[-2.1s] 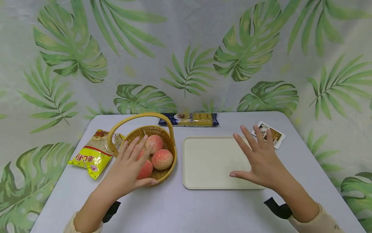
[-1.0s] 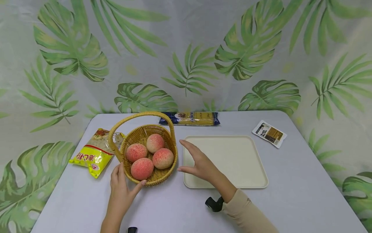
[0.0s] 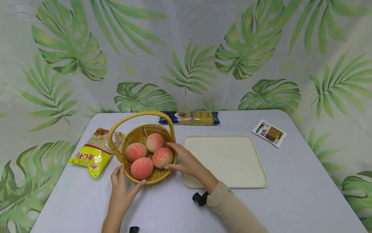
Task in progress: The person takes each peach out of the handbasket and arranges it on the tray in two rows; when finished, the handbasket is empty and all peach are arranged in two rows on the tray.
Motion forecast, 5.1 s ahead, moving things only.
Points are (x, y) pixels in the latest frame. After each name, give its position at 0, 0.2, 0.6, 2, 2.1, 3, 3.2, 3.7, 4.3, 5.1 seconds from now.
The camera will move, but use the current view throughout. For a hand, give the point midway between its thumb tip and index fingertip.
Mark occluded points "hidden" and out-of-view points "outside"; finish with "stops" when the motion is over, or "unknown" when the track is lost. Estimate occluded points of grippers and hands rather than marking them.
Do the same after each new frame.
pink-and-cream peach: (163, 158) (163, 158) (163, 158) (167, 152) (173, 148) (202, 142) stops
right hand: (169, 154) (167, 154) (165, 154) (170, 151) (176, 147) (205, 141) (205, 140) (194, 137) (166, 152) (157, 156)

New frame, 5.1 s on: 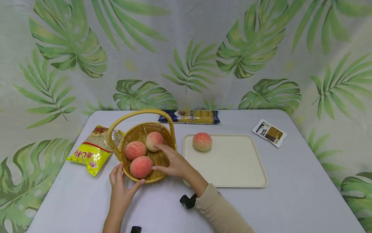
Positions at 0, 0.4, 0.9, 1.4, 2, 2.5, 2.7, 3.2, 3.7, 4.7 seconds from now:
pink peach: (141, 167) (141, 167) (141, 167) (141, 167) (141, 167) (141, 167) (142, 167) (142, 162) (155, 153) (229, 140)
right hand: (157, 156) (155, 156) (150, 157) (148, 158) (144, 163) (144, 165) (145, 164) (146, 159) (160, 151) (232, 139)

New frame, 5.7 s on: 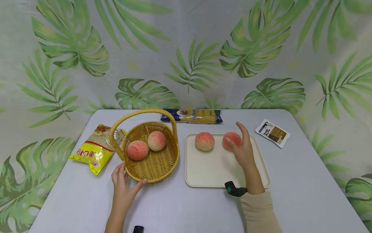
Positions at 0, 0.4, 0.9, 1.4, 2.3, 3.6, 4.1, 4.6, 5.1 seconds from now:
right hand: (233, 131) (202, 133) (170, 143) (164, 143) (159, 140) (156, 139) (155, 139) (154, 139) (160, 145)

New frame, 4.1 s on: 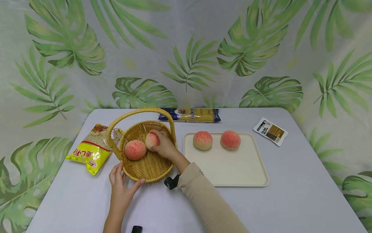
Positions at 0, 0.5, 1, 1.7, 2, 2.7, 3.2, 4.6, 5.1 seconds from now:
pale pink-and-cream peach: (153, 141) (152, 142) (157, 145) (202, 157) (206, 164) stops
right hand: (153, 138) (152, 139) (157, 144) (203, 156) (206, 162) (207, 160) (191, 145) (147, 144) (143, 146)

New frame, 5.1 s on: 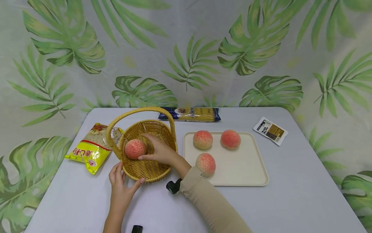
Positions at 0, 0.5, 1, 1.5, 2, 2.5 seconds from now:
pink peach: (135, 149) (136, 149) (135, 151) (136, 154) (145, 151) (200, 153)
right hand: (143, 145) (138, 148) (136, 150) (136, 152) (145, 151) (201, 153)

